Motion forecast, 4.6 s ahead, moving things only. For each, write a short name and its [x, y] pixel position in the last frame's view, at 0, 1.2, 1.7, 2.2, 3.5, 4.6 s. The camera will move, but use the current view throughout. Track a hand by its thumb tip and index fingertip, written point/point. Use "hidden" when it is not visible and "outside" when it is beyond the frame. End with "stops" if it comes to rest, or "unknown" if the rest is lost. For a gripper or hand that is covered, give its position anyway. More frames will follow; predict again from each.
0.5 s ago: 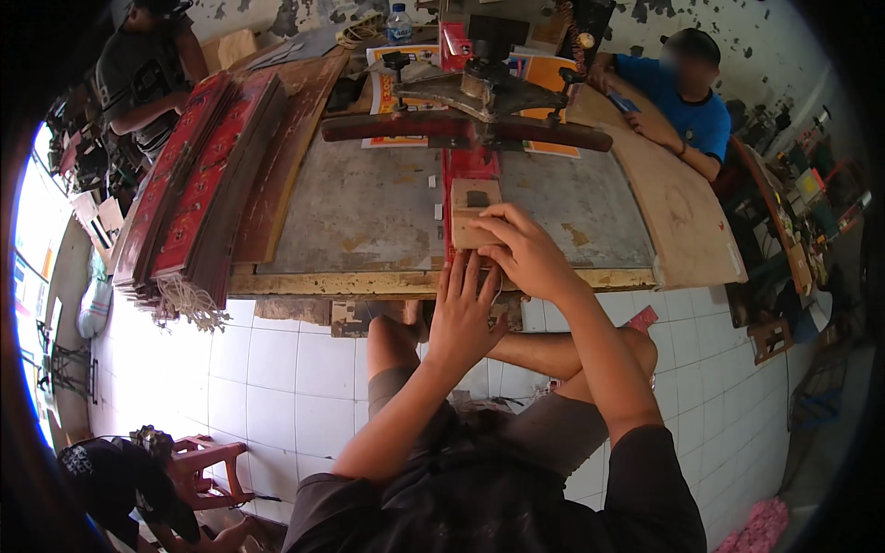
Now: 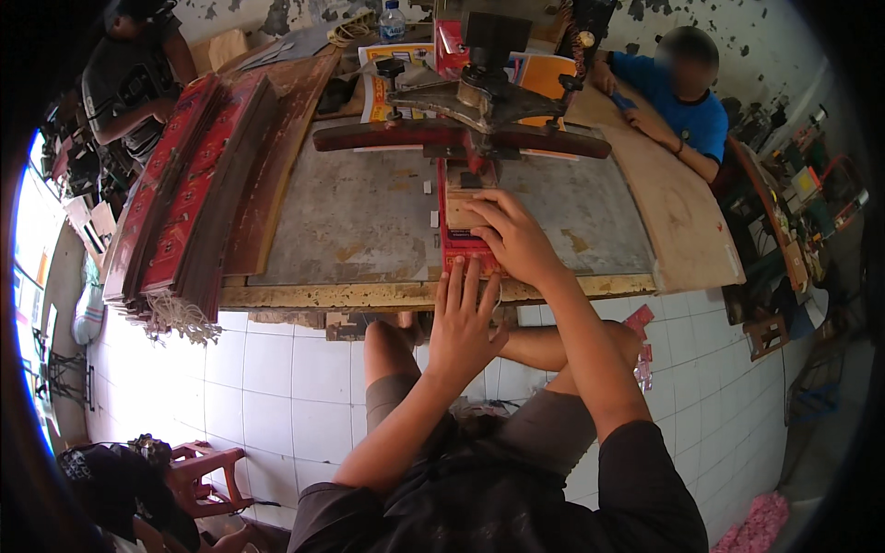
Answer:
left hand: [502, 325]/[493, 272] [504, 325]/[496, 274] [428, 218]/[437, 191] [429, 221]/[438, 193] [446, 269]/[453, 218] [446, 294]/[449, 245]
right hand: [479, 233]/[468, 206] [476, 236]/[480, 204] [474, 235]/[480, 204] [475, 237]/[480, 205] [495, 222]/[495, 194] [488, 259]/[499, 228]

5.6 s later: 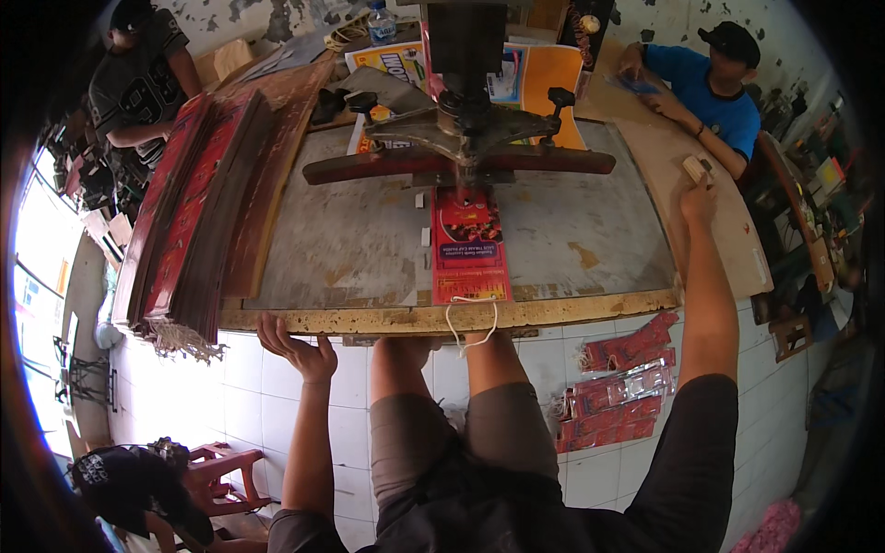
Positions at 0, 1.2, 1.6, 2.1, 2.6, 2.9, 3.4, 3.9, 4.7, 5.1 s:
long red printed hanger strip with string loop: [466, 207] [466, 207] [466, 207] [466, 207] [466, 207] [466, 207] [466, 207] [466, 207] [466, 207] [454, 193]
left hand: [321, 329]/[276, 316] [325, 321]/[276, 318] [328, 320]/[277, 319] [325, 317]/[280, 318] [324, 316]/[281, 318] [325, 317]/[281, 319] [323, 320]/[284, 315] [328, 316]/[289, 309] [329, 313]/[292, 305] [327, 314]/[292, 302]
right hand: [691, 186]/[706, 172] [693, 186]/[698, 183] [692, 186]/[698, 184] [693, 186]/[698, 185] [692, 185]/[698, 185] [692, 185]/[697, 184] [713, 185]/[714, 184] [514, 295]/[519, 251] [478, 303]/[477, 242] [482, 300]/[481, 254]

